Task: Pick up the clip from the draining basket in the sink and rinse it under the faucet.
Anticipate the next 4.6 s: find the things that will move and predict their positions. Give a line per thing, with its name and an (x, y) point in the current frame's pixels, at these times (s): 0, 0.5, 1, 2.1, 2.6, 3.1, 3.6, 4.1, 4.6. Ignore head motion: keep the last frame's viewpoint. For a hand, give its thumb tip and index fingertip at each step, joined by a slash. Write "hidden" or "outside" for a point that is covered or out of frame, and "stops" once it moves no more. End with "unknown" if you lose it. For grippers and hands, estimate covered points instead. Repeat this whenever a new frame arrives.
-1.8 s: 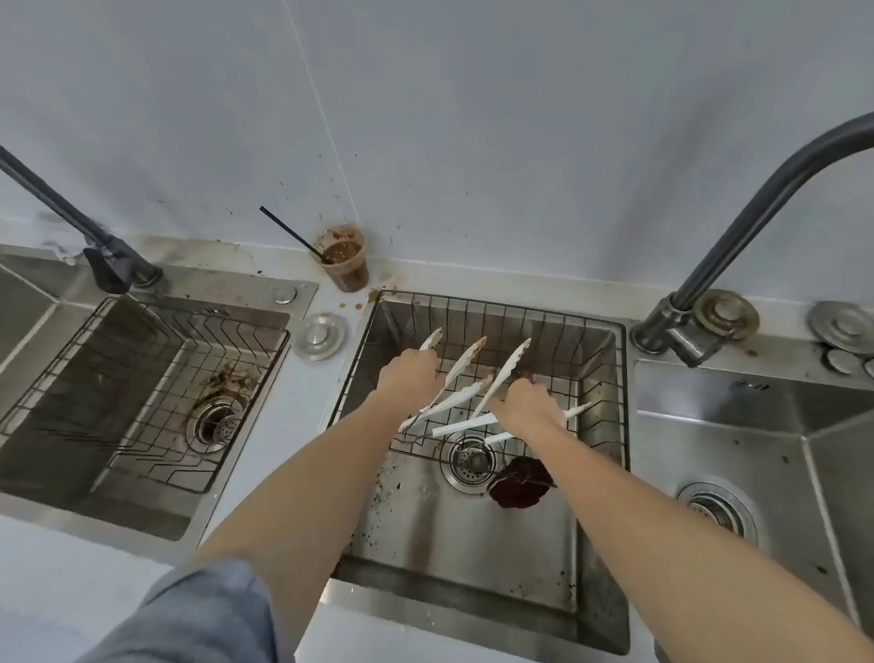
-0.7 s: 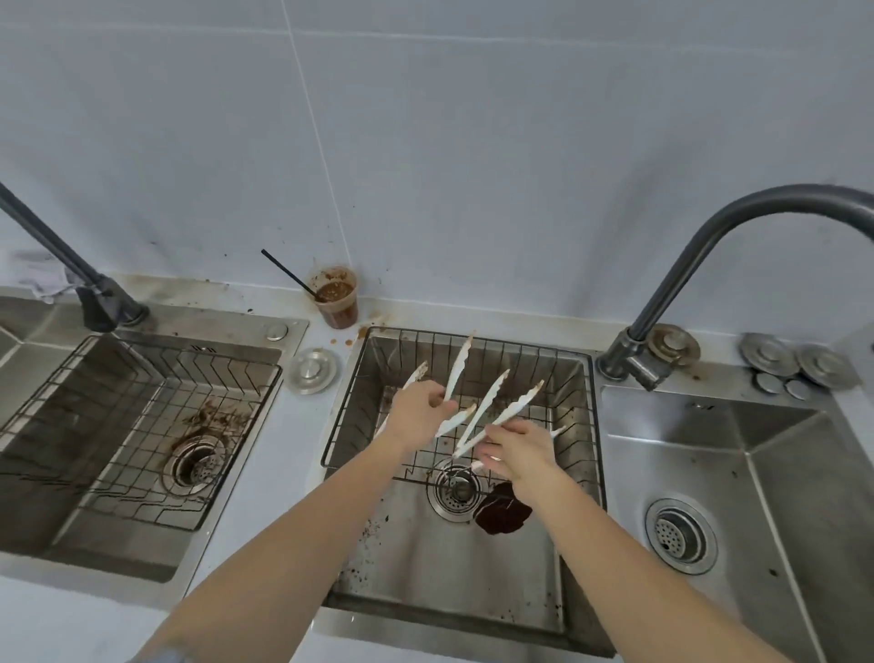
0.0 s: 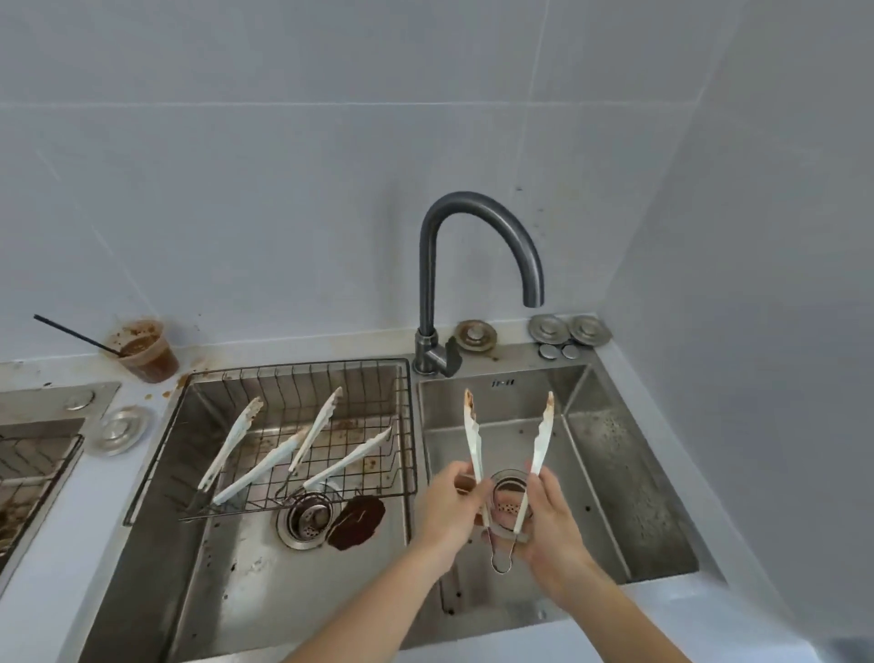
white kitchen tongs: (535, 468) (603, 440) (618, 436) (640, 433) (630, 427) (608, 429) (580, 425) (549, 429) (544, 433)
left hand: (488, 479)/(486, 476) (559, 451)/(551, 449) (466, 348)/(441, 336) (456, 357)/(458, 348) (456, 358)/(457, 347) (551, 420)/(553, 425) (524, 408)/(536, 417) (505, 398)/(510, 419) (502, 405)/(509, 434)
right hand: (527, 474)/(513, 468) (596, 444)/(578, 433) (612, 439)/(596, 425) (634, 437)/(626, 422) (625, 431)/(614, 418) (603, 430)/(596, 417) (572, 429)/(564, 421) (541, 435)/(536, 436) (537, 439)/(533, 443)

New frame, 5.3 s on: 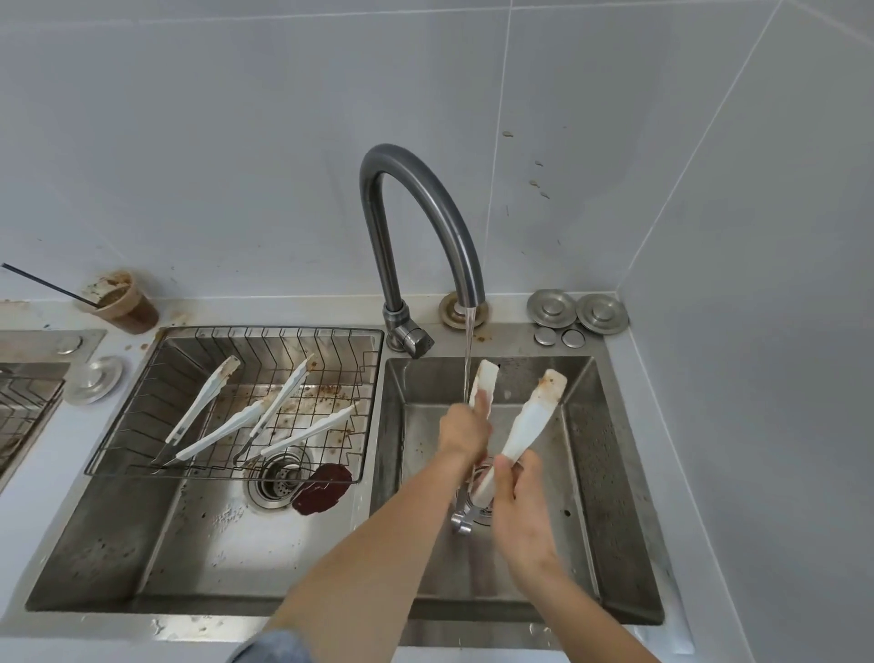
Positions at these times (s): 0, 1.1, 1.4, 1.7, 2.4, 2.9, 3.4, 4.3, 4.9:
white kitchen tongs: (515, 444) (537, 469) (529, 464) (526, 468) (511, 468) (546, 455) (524, 424) (535, 446) (505, 437)
left hand: (483, 389)/(489, 433) (477, 383)/(469, 425) (467, 380)/(474, 433) (463, 387)/(471, 429) (461, 378)/(481, 406) (447, 380)/(478, 397) (464, 397)/(472, 401) (464, 367)/(484, 403) (429, 377)/(441, 387)
right hand: (501, 454)/(495, 455) (520, 472)/(504, 475) (516, 470)/(499, 468) (518, 469)/(497, 467) (517, 465)/(490, 469) (547, 460)/(529, 452) (520, 438)/(511, 432) (528, 456)/(511, 457) (506, 433)/(496, 430)

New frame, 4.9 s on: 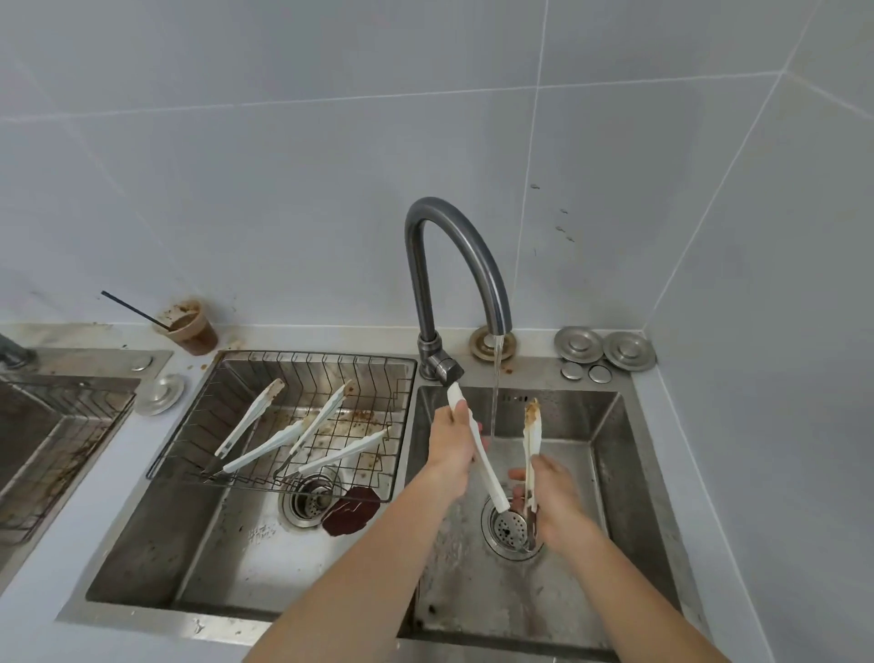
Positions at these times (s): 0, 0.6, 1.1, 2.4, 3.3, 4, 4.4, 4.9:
white kitchen tongs: (530, 465) (490, 470) (483, 473) (493, 481) (499, 471) (480, 475) (545, 480) (538, 474)
left hand: (458, 402)/(470, 414) (450, 402)/(454, 412) (451, 404)/(455, 412) (448, 426)/(458, 423) (447, 413)/(479, 437) (476, 427)/(490, 440) (516, 398)/(525, 427) (500, 385)/(508, 395)
right hand: (532, 461)/(521, 458) (493, 435)/(482, 443) (489, 437)/(474, 455) (499, 407)/(502, 449) (486, 420)/(479, 425) (471, 413)/(459, 417) (575, 404)/(544, 440) (545, 435)/(538, 437)

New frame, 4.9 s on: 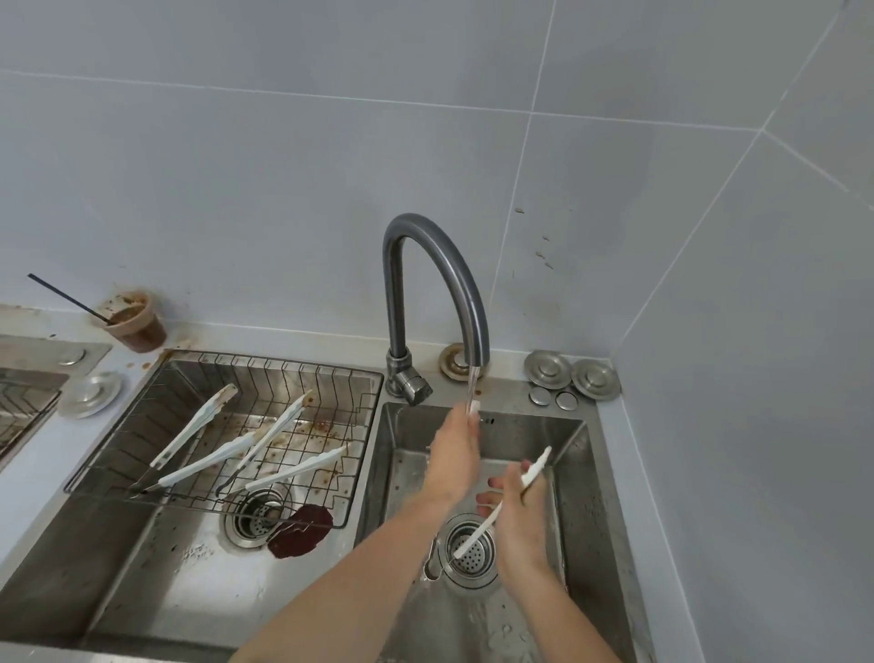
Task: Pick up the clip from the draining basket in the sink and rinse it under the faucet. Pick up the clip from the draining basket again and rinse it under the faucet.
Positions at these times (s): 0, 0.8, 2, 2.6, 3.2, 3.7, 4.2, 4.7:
white kitchen tongs: (503, 506) (482, 566) (450, 552) stops
white kitchen tongs: (292, 470) (292, 470) (292, 470) (292, 470) (306, 467) (307, 462) (301, 474) (446, 584)
left hand: (470, 410)/(477, 420) (426, 518)/(418, 509) (402, 475)/(395, 476) (256, 445)/(261, 436) (255, 453)/(263, 434) (270, 438)/(271, 438) (246, 464)/(252, 441) (385, 576)/(400, 552)
right hand: (512, 465)/(505, 466) (478, 539)/(477, 553) (434, 480)/(440, 478) (293, 448)/(305, 449) (285, 465)/(303, 477) (294, 465)/(291, 472) (278, 483)/(280, 488) (418, 594)/(418, 594)

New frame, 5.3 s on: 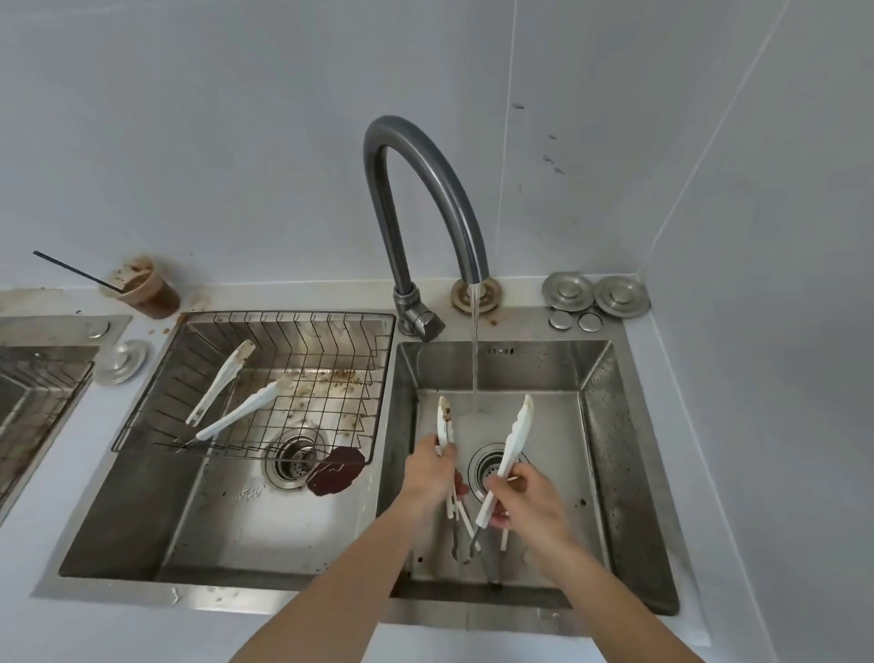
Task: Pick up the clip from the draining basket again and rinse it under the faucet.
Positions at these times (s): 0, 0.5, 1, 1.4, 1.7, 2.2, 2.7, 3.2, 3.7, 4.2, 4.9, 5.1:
white kitchen tongs: (504, 468) (499, 448) (499, 446) (502, 451) (511, 459) (520, 466) (533, 470) (535, 475) (530, 484) (520, 462) (471, 440) (476, 441)
left hand: (447, 443)/(452, 446) (461, 409)/(464, 417) (480, 404)/(470, 424) (483, 405)/(469, 433) (495, 394)/(481, 438) (481, 394)/(487, 420) (476, 406)/(498, 423) (474, 378)/(480, 416) (476, 389)/(477, 413) (483, 383)/(488, 400) (416, 372)/(424, 383) (425, 377)/(434, 387)
right hand: (488, 477)/(489, 481) (478, 455)/(486, 455) (477, 451)/(483, 450) (478, 456)/(484, 452) (485, 467)/(491, 466) (506, 470)/(495, 472) (525, 472)/(513, 477) (526, 477)/(515, 486) (525, 480)/(515, 493) (518, 465)/(506, 469) (478, 416)/(471, 420) (479, 399)/(481, 422)

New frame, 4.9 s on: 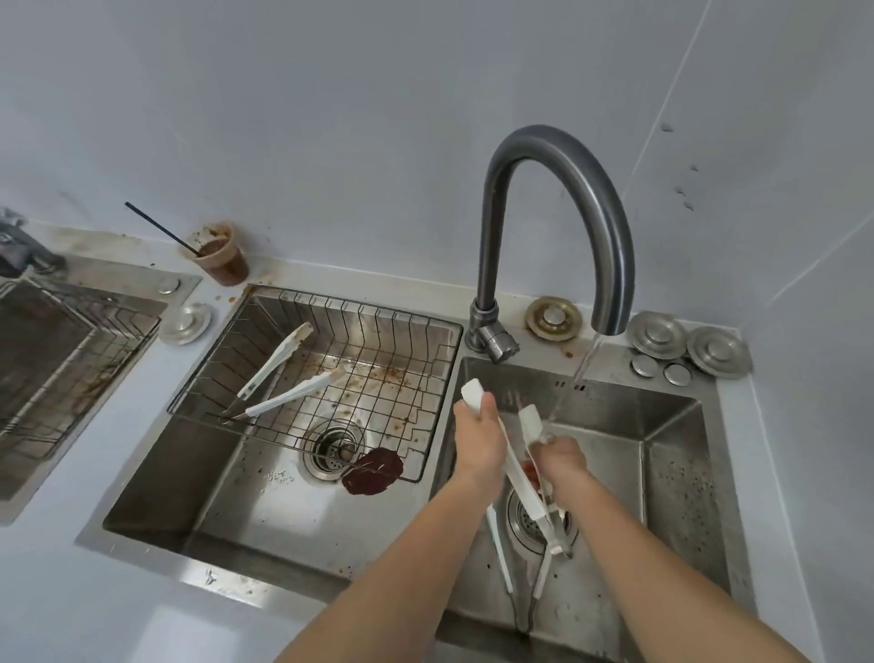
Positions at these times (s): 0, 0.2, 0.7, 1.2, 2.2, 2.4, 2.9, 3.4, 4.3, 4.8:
white kitchen tongs: (529, 478) (534, 481) (529, 491) (534, 487) (550, 507) (545, 507) (561, 490) (576, 483) (570, 542) (552, 550)
left hand: (484, 396)/(490, 409) (493, 403)/(502, 416) (474, 425)/(487, 435) (477, 421)/(492, 431) (499, 432)/(502, 438) (511, 444)/(525, 447) (554, 417)/(537, 443) (537, 407)/(538, 407) (516, 494)/(522, 507) (497, 512)/(497, 516)
right hand: (538, 453)/(528, 455) (541, 434)/(539, 459) (538, 430)/(537, 443) (537, 425)/(522, 453) (542, 412)/(542, 417) (525, 420)/(519, 425) (570, 436)/(585, 425) (604, 429)/(601, 430) (578, 523)/(563, 523) (555, 531)/(550, 545)

